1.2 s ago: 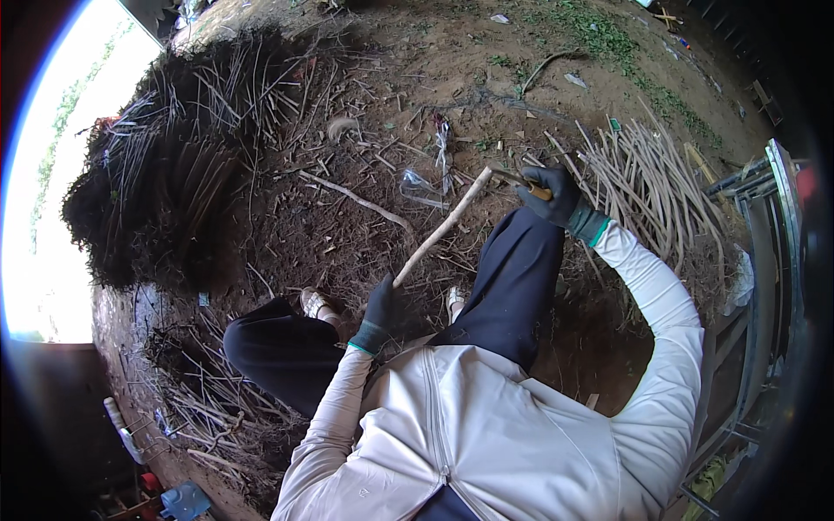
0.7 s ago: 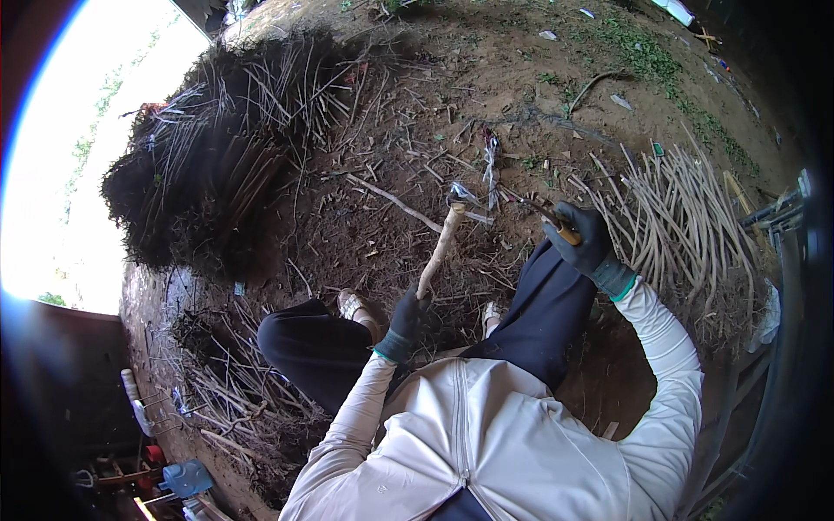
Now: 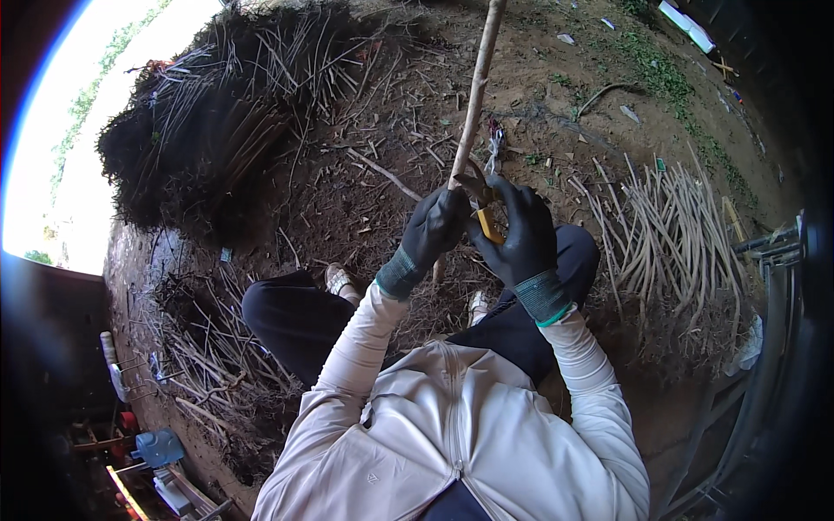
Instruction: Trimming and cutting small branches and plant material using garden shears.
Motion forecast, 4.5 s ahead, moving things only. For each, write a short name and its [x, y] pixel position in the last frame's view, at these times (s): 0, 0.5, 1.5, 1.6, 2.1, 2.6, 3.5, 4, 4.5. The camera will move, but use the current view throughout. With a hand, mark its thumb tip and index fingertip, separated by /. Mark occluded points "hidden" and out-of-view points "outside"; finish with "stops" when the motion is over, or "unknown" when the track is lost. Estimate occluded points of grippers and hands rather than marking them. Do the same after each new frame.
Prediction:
garden shears with yellow handles: [482, 208] [484, 224] [633, 244] [704, 249] [737, 314] [651, 275] [578, 216] [538, 202] [546, 209]
pale thick sapling stick with roots: [465, 146] [461, 165] [574, 135] hidden hidden hidden hidden hidden hidden
thin bent sapling stick with roots: [395, 181] [395, 181] [395, 181] [395, 181] [395, 181] [410, 197] [118, 320] hidden hidden
left hand: [442, 203]/[463, 205] [451, 209]/[459, 227] [586, 143]/[612, 147] [600, 154]/[607, 140] [427, 236]/[431, 236] [427, 216]/[429, 218] [152, 365]/[135, 352] [202, 386]/[188, 386] [352, 215]/[351, 200]
right hand: [478, 226]/[499, 184] [467, 238]/[475, 216] [638, 243]/[654, 231] [714, 258]/[719, 250] [741, 318]/[746, 309] [649, 273]/[656, 253] [571, 218]/[581, 195] [539, 216]/[533, 182] [539, 210]/[540, 199]

